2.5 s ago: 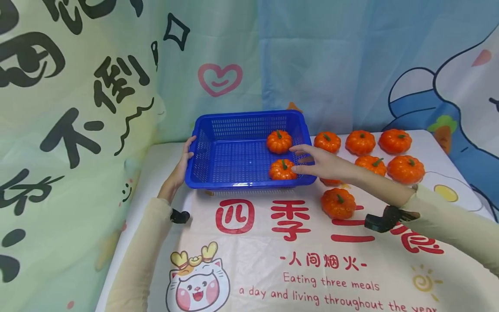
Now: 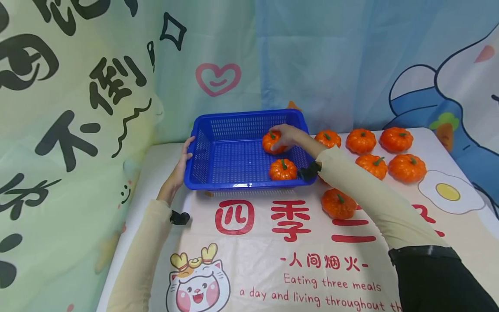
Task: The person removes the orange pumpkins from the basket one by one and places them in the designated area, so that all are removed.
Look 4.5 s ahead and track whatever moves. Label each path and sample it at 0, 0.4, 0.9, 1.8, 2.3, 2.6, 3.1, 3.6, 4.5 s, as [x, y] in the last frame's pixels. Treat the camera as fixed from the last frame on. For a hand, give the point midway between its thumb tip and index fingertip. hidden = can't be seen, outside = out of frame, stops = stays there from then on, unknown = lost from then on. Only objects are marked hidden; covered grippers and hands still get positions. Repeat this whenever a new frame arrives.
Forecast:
orange pumpkin: [274, 143] [272, 137] [299, 157] [382, 196] [382, 204] stops
right hand: [276, 140] [275, 134] [305, 151] [386, 191] [382, 200] [381, 200] [381, 200] [377, 189] [301, 178]

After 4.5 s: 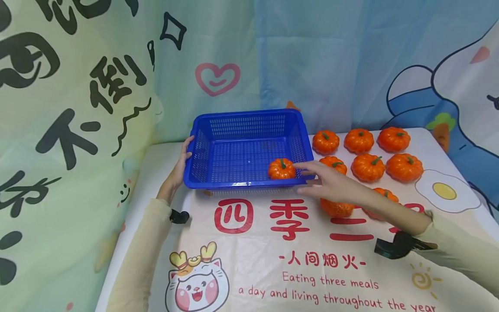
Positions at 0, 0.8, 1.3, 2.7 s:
orange pumpkin: [281, 170] [280, 171] [279, 171] [336, 202]
right hand: [300, 177] [281, 170] [279, 170] [329, 198]

